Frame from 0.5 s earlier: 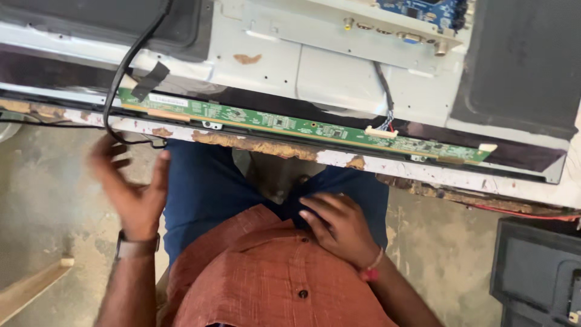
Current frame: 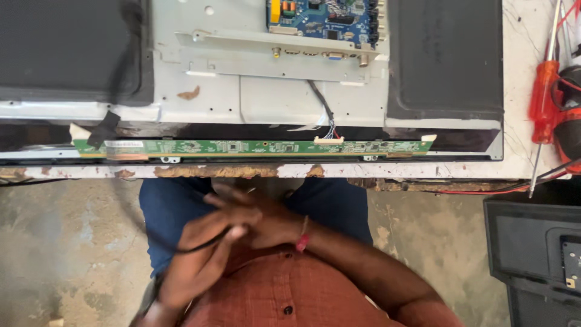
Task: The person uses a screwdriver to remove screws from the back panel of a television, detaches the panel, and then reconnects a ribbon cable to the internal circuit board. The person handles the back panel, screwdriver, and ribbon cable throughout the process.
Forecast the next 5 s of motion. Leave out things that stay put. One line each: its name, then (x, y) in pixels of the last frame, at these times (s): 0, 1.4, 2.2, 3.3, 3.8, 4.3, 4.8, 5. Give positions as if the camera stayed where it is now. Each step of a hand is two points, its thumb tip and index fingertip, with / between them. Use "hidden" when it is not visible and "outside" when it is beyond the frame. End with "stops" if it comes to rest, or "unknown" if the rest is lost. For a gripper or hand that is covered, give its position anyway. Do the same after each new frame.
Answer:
black power cord: (177, 249) (110, 176) (200, 267) (271, 206) (217, 233) (232, 231) (234, 225) (230, 225)
left hand: (229, 234)/(243, 222) (149, 287)/(140, 299) (136, 258)/(128, 274) (183, 187)/(152, 137) (181, 191)/(141, 146) (182, 203)/(126, 173) (160, 215)/(90, 155) (157, 214)/(94, 147)
right hand: (228, 245)/(209, 206) (171, 322)/(150, 313) (345, 245)/(341, 239) (376, 161)/(422, 127) (385, 143)/(431, 100) (342, 193)/(340, 169) (337, 211)/(321, 188) (343, 212)/(324, 188)

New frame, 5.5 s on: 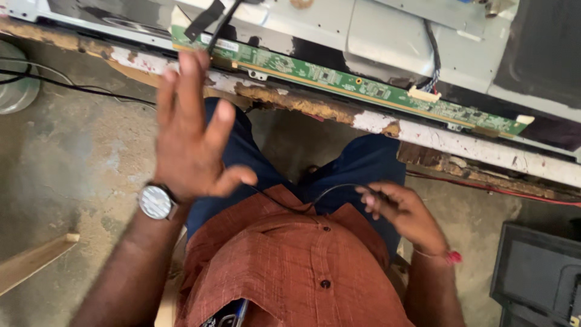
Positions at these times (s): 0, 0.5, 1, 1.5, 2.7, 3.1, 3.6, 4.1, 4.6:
black power cord: (286, 206) (232, 178) (228, 155) (245, 139) (241, 133) (236, 115) (237, 123) (218, 138) (218, 138)
left hand: (252, 180)/(227, 99) (298, 204)/(293, 192) (316, 199)/(300, 180) (327, 187)/(310, 160) (323, 195)/(308, 155) (316, 187)/(309, 142) (202, 91)/(191, 78) (147, 57)/(145, 44) (140, 47)/(151, 21)
right hand: (367, 201)/(358, 187) (398, 151)/(395, 137) (402, 69)/(394, 65) (413, 54)/(411, 51) (442, 47)/(435, 38) (422, 91)/(402, 87) (346, 202)/(350, 202) (514, 184)/outside (505, 172)/outside

